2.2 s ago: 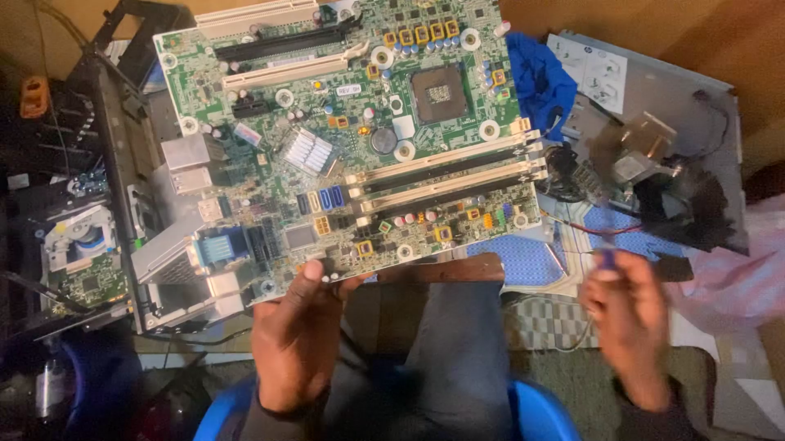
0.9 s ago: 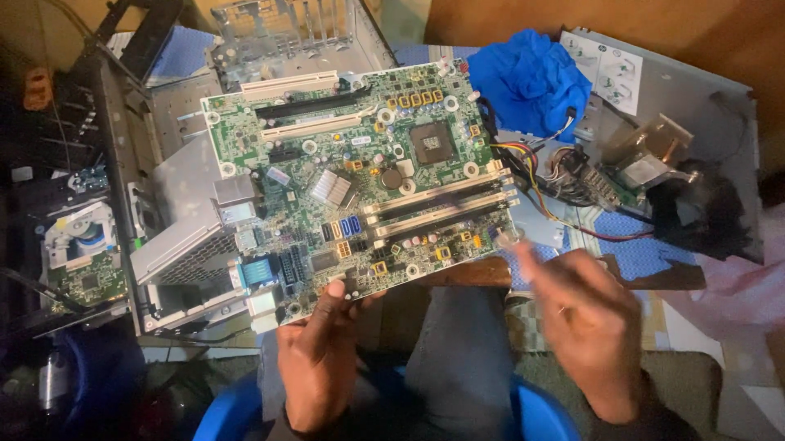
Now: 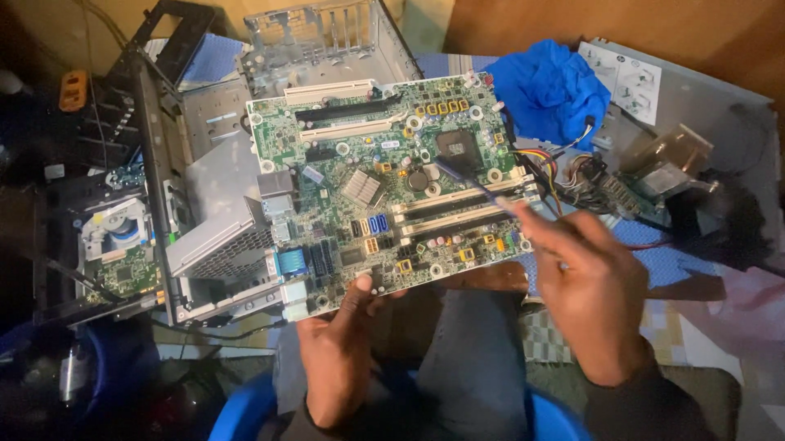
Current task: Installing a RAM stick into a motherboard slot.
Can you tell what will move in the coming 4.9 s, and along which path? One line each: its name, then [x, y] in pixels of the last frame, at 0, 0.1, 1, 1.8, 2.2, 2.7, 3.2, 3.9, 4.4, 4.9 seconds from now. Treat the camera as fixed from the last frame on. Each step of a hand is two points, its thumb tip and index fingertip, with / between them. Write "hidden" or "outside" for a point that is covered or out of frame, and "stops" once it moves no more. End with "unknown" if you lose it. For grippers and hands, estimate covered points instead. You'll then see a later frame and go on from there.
green motherboard: [390, 192] [391, 193] [400, 188] [396, 181] [399, 181] [380, 179] [404, 193] [428, 177] [438, 172] [456, 180]
purple and white toothbrush: [488, 194] [504, 198] [448, 283] [447, 273] [505, 247] [611, 214] [593, 230] [565, 255] [558, 251] [544, 252]
grey metal power supply: [218, 214] [218, 214] [218, 214] [218, 214] [218, 214] [218, 214] [218, 214] [218, 214] [207, 181] [230, 99]
left hand: [361, 280]/[373, 276] [364, 282]/[368, 271] [355, 287]/[369, 275] [346, 302]/[356, 287] [331, 306]/[350, 273] [308, 283]/[341, 265] [293, 283]/[331, 269] [222, 279]/[145, 216] [213, 225]/[186, 181] [223, 122]/[202, 85]
right hand: [541, 241]/[524, 205] [559, 243]/[543, 208] [504, 314]/[480, 287] [492, 307]/[470, 275] [533, 289]/[525, 263] [613, 270]/[615, 253] [545, 265]/[538, 258] [557, 214]/[533, 213] [567, 213]/[553, 233] [579, 206]/[548, 195]

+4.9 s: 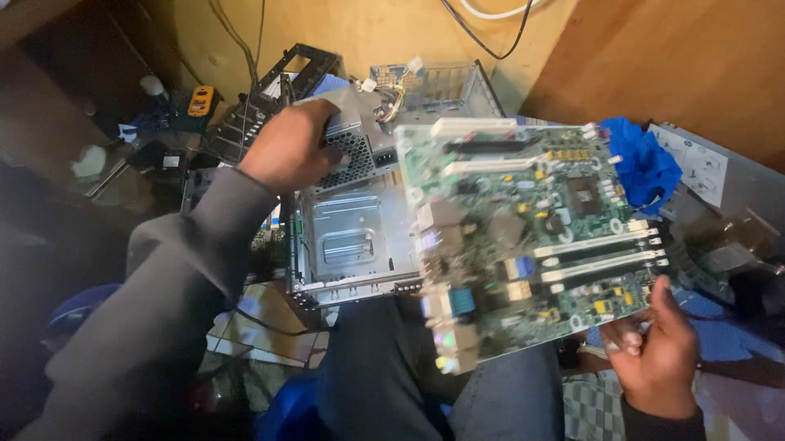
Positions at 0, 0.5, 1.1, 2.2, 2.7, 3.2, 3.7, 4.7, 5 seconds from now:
green motherboard: [534, 239] [476, 246] [472, 255] [435, 232] [346, 218] [393, 225] [508, 243] stops
purple and white toothbrush: [616, 323] [602, 322] [610, 308] [574, 272] [566, 273] [566, 273] hidden hidden hidden
grey metal power supply: [343, 141] [365, 121] [341, 124] stops
green RAM stick: hidden hidden [743, 291] [743, 291] [743, 291] [723, 281] [723, 277] [771, 286] [651, 328]
left hand: [343, 160]/[332, 128] [364, 153]/[359, 116] [427, 266]/[414, 187] [399, 331]/[399, 296] [309, 263]/[312, 264] unknown
right hand: [666, 283]/[631, 267] [622, 278]/[596, 281] [623, 286]/[592, 283] [600, 325]/[615, 282] [722, 318]/[728, 289] [745, 291]/[742, 276] [725, 286]/[713, 266] outside [697, 337]/[685, 325]

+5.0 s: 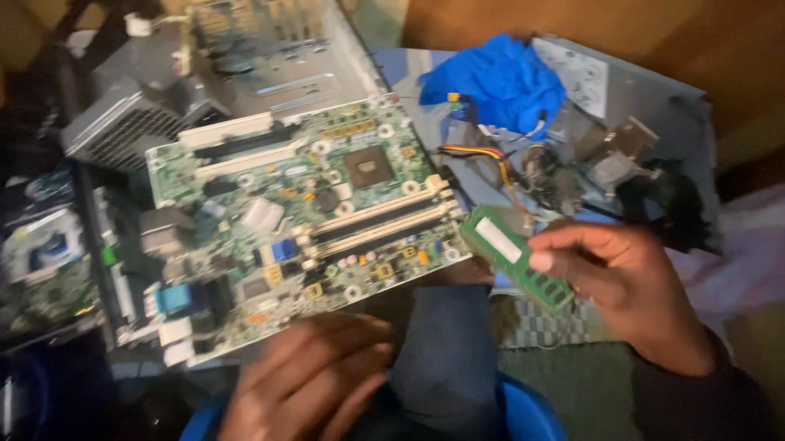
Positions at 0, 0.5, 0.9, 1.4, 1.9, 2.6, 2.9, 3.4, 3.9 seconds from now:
green RAM stick: [515, 257] [454, 336] [451, 341] [430, 336] [488, 196] [396, 223] [391, 222] [389, 213] [415, 173]
left hand: [376, 368]/[376, 338] [379, 345]/[401, 328] [392, 357]/[406, 350] [371, 355]/[377, 351] [334, 328]/[318, 311] [347, 323]/[315, 263] stops
right hand: [541, 261]/[536, 250] [475, 330]/[460, 321] [472, 336]/[458, 325] [465, 353]/[452, 320] [520, 211]/[519, 194] [443, 210]/[435, 201] [440, 205]/[427, 202] [438, 198]/[428, 194] [451, 181]/[453, 169]

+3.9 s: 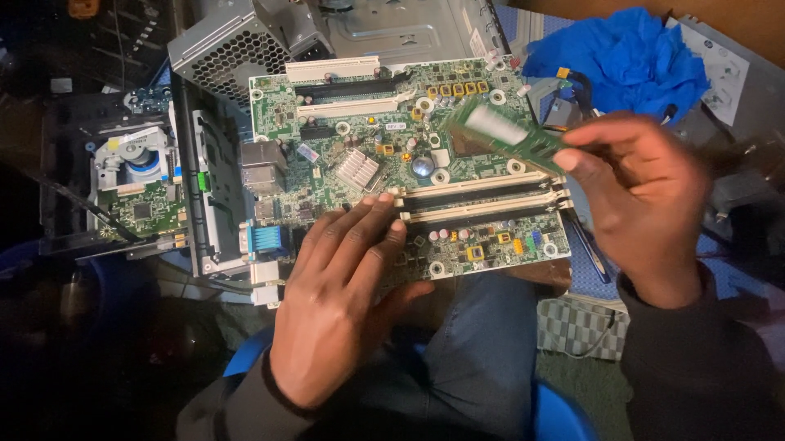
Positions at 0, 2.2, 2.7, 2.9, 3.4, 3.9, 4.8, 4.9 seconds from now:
green RAM stick: [513, 137] hidden hidden hidden [553, 181] [482, 186] stops

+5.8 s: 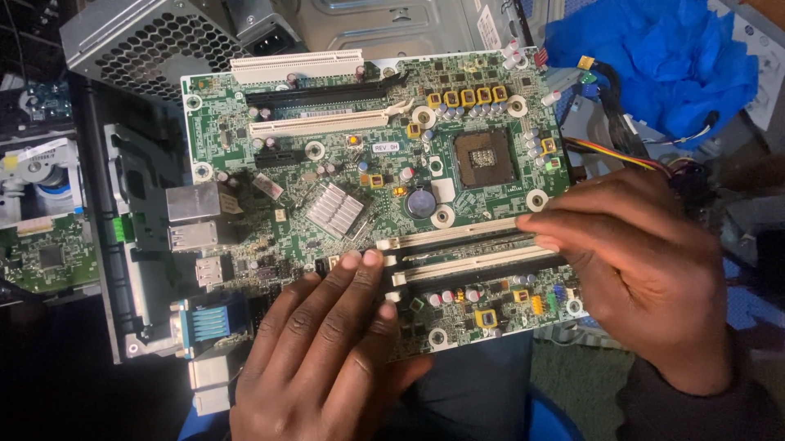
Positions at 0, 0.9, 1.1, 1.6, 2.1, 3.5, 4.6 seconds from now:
green RAM stick: [478, 247] [473, 247] [473, 245] [475, 235] [476, 231] [627, 150] [688, 173]
left hand: [425, 362]/[386, 309] [425, 360]/[385, 306] [423, 362]/[383, 307] [420, 360]/[376, 307] [418, 360]/[377, 306] [414, 355]/[376, 300] [398, 345]/[364, 341]
right hand: [562, 231]/[534, 220] [552, 233]/[526, 218] [551, 236]/[524, 214] [545, 233]/[522, 218] [552, 231]/[530, 217] [591, 200]/[568, 180] [678, 184]/[673, 183]

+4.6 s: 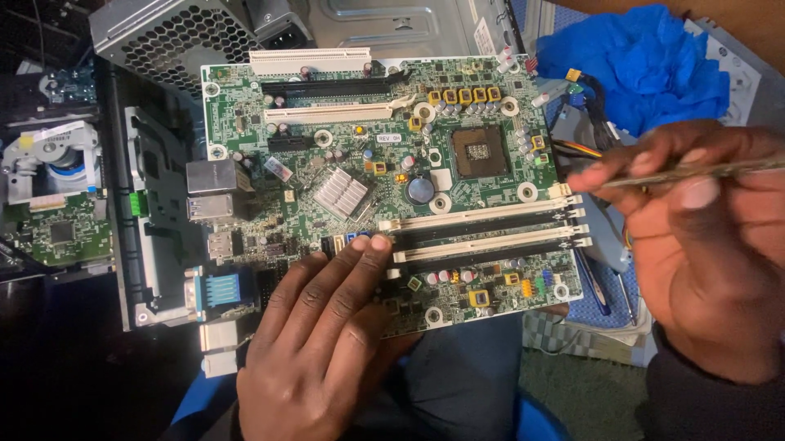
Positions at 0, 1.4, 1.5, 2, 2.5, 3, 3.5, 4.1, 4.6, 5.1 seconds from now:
green RAM stick: [693, 173] [573, 187] [572, 188] [527, 213] [500, 218] [485, 229] [480, 228] [468, 226] stops
left hand: [404, 328]/[371, 323] [394, 326]/[372, 324] [396, 326]/[372, 325] [405, 335]/[373, 327] [383, 323]/[376, 313] [389, 320]/[372, 319] [396, 325]/[375, 315] [387, 323]/[370, 318] [398, 322]/[377, 310] [387, 318]/[378, 311]
right hand: [684, 182]/[678, 182] [572, 223]/[562, 210] [574, 223]/[562, 210] [545, 224]/[546, 202] [562, 225]/[543, 208] [562, 235]/[519, 203] [554, 245]/[509, 213] [464, 239]/[442, 212] [490, 235]/[450, 211] [485, 227]/[443, 204]

